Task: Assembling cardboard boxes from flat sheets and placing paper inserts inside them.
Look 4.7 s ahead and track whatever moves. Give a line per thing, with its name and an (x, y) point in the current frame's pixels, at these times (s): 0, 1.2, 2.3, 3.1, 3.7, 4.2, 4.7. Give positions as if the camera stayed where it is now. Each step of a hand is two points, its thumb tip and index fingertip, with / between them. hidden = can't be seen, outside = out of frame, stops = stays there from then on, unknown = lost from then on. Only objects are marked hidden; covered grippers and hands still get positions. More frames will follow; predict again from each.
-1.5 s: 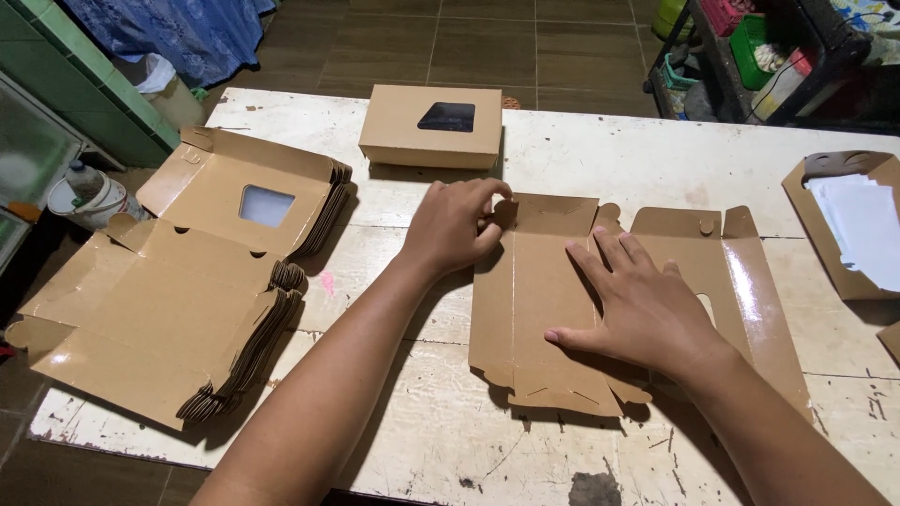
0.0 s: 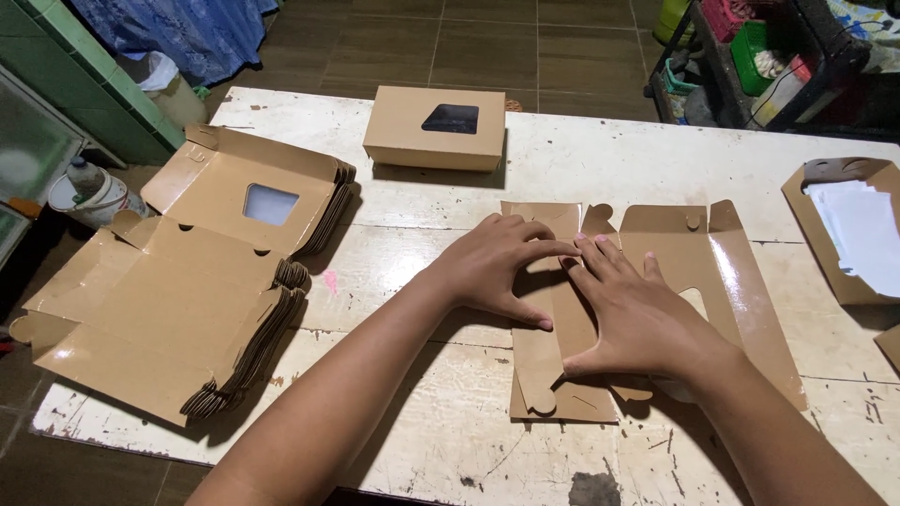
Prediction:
brown cardboard box blank with window: (640, 309) (632, 293) (633, 283) (625, 281) (623, 280) (638, 265) (660, 259)
left hand: (551, 335)/(572, 253) (551, 248)/(538, 205) (556, 307)/(540, 293) (557, 315)/(537, 293) (550, 313)/(524, 287) (566, 287)/(568, 263) (556, 304)/(584, 279)
right hand: (554, 380)/(573, 281) (587, 331)/(570, 252) (613, 299)/(588, 248) (605, 311)/(589, 266) (597, 306)/(587, 267) (597, 308)/(592, 272) (592, 312)/(591, 280)

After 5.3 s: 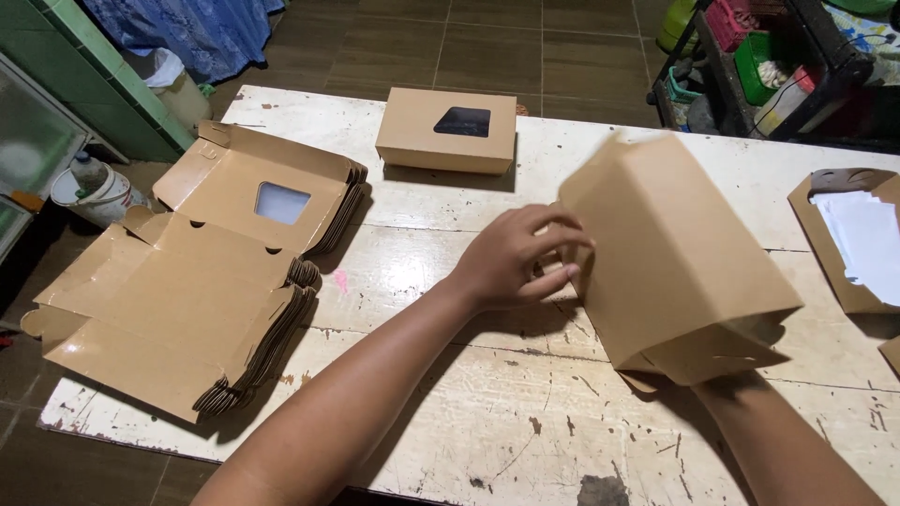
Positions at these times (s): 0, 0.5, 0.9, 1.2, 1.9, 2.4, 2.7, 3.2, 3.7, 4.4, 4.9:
brown cardboard box blank with window: (668, 267) (587, 323) (580, 368) (583, 364) (561, 349) (523, 338) (516, 337) (500, 331) (492, 316) (503, 325) (510, 329)
left hand: (575, 268)/(589, 243) (434, 164)/(468, 156) (536, 249)/(559, 218) (520, 245)/(531, 226) (561, 277)/(574, 237) (559, 384)/(553, 261) (558, 390)/(535, 277) (599, 299)/(599, 229) (569, 253)/(576, 242) (580, 260)/(596, 242) (582, 250)/(594, 235)
right hand: (582, 301)/(588, 267) (564, 357)/(586, 283) (575, 400)/(547, 332) (576, 373)/(573, 331) (590, 378)/(567, 349) (583, 295)/(572, 276) (628, 270)/(614, 242) (614, 256)/(606, 237) (609, 259)/(601, 241) (652, 241)/(626, 246) (660, 233)/(624, 234)

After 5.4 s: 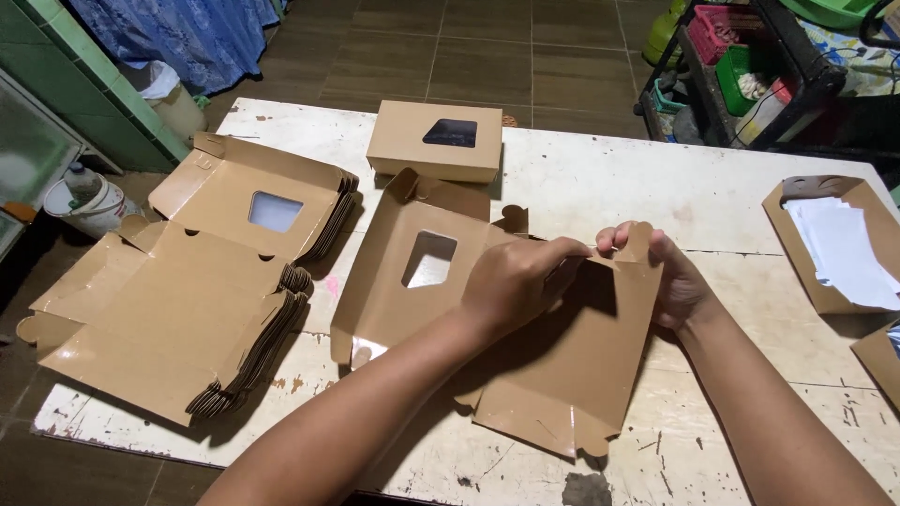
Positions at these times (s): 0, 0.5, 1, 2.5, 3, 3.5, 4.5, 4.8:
brown cardboard box blank with window: (499, 309) (501, 320) (494, 317) (498, 317) (497, 319) (497, 321) (480, 308) (480, 307)
left hand: (567, 260)/(581, 254) (566, 266)/(574, 259) (571, 278)/(581, 272) (583, 286)/(590, 283) (584, 284)/(595, 287) (585, 286)/(596, 287) (559, 258)/(568, 251) (559, 258)/(568, 250)
right hand: (656, 230)/(614, 238) (674, 233)/(615, 247) (600, 250)/(613, 274) (605, 277)/(628, 277) (605, 276)/(630, 277) (602, 284)/(627, 283) (597, 245)/(567, 229) (589, 248)/(561, 219)

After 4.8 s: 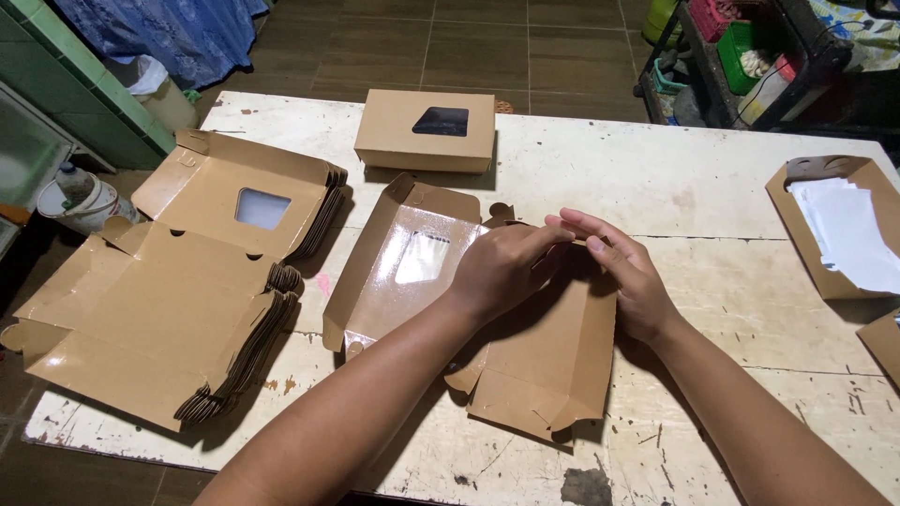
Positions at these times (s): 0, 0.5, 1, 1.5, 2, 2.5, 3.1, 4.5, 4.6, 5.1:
brown cardboard box blank with window: (475, 302) (473, 299) (475, 299) (498, 301) (500, 272) (488, 253) (486, 252) (479, 250) stops
left hand: (556, 249)/(565, 241) (549, 238)/(561, 237) (557, 248)/(571, 227) (583, 453)/(568, 371) (579, 328)/(580, 323) (556, 284)/(558, 285) (548, 271)/(554, 274) (556, 280)/(557, 287) (558, 279)/(557, 285) (561, 288)/(575, 277)
right hand: (586, 239)/(557, 209) (583, 243)/(586, 223) (581, 229)/(582, 224) (605, 223)/(602, 226) (633, 216)/(614, 205) (619, 300)/(614, 292) (620, 276)/(622, 285) (568, 290)/(583, 257) (569, 288)/(577, 256) (587, 275)/(563, 246)

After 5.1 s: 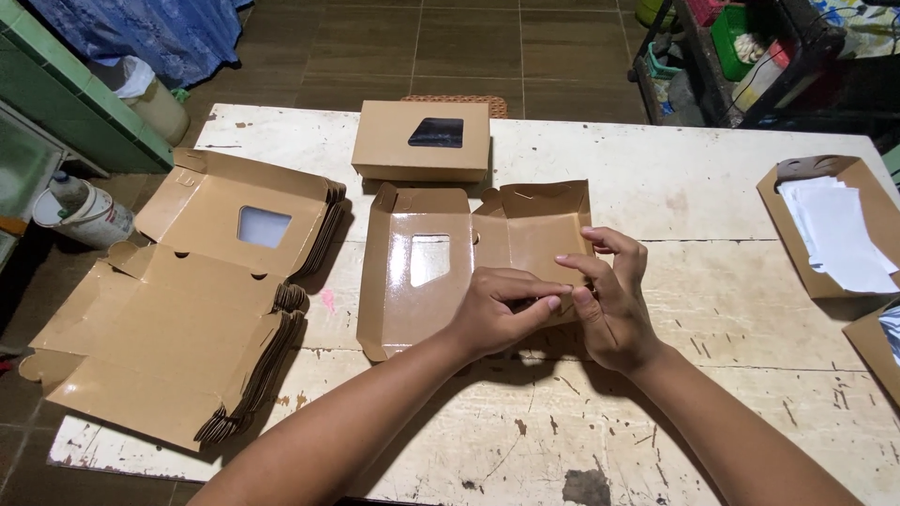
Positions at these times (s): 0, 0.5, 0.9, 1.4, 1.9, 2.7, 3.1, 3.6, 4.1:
brown cardboard box blank with window: (475, 264) (477, 263) (494, 272) (507, 178) (538, 197) (595, 209) (651, 248) (631, 261) (632, 260)
left hand: (557, 299)/(570, 288) (562, 305)/(558, 302) (603, 479)/(616, 493) (470, 260)/(466, 232) (479, 246)/(457, 190) (541, 262)/(538, 228) (546, 268)/(556, 229) (550, 271)/(549, 228) (545, 267)/(548, 228)
right hand: (581, 288)/(558, 258) (572, 312)/(574, 290) (605, 315)/(610, 307) (639, 307)/(648, 280) (554, 305)/(577, 303) (545, 297)/(538, 291) (569, 289)/(561, 258) (568, 286)/(567, 257) (591, 297)/(593, 274)

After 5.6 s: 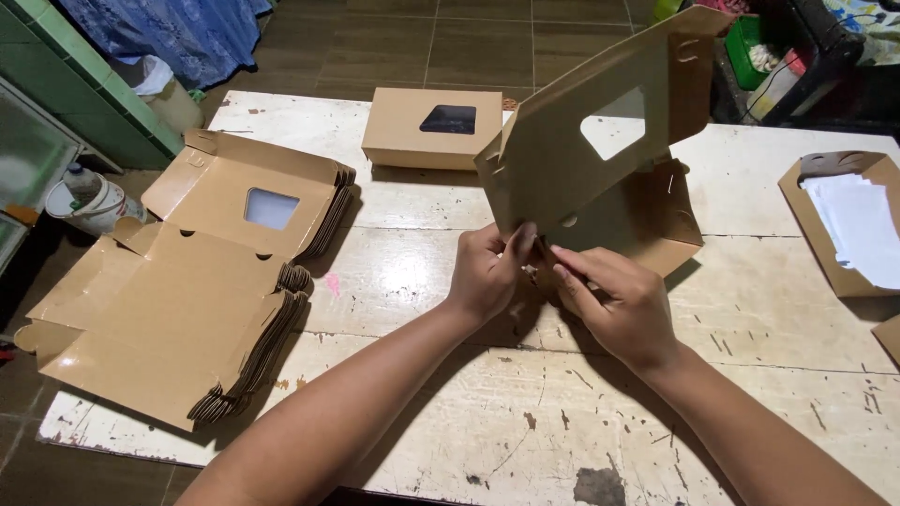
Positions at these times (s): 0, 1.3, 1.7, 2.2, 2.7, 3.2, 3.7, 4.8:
brown cardboard box blank with window: (605, 169) (603, 178) (601, 181) (556, 187) (566, 186) (587, 181) (515, 207) (528, 194)
left hand: (532, 224)/(537, 260) (566, 260)/(553, 242) (558, 252)/(563, 262) (472, 196)/(496, 202) (480, 183)/(487, 218) (539, 226)/(567, 188) (586, 288)/(591, 226) (563, 282)/(556, 269)
right hand: (560, 265)/(550, 254) (557, 282)/(560, 293) (554, 282)/(557, 287) (696, 228)/(673, 207) (656, 213)/(639, 221) (643, 206)/(634, 218) (589, 256)/(584, 231) (573, 261)/(585, 242)

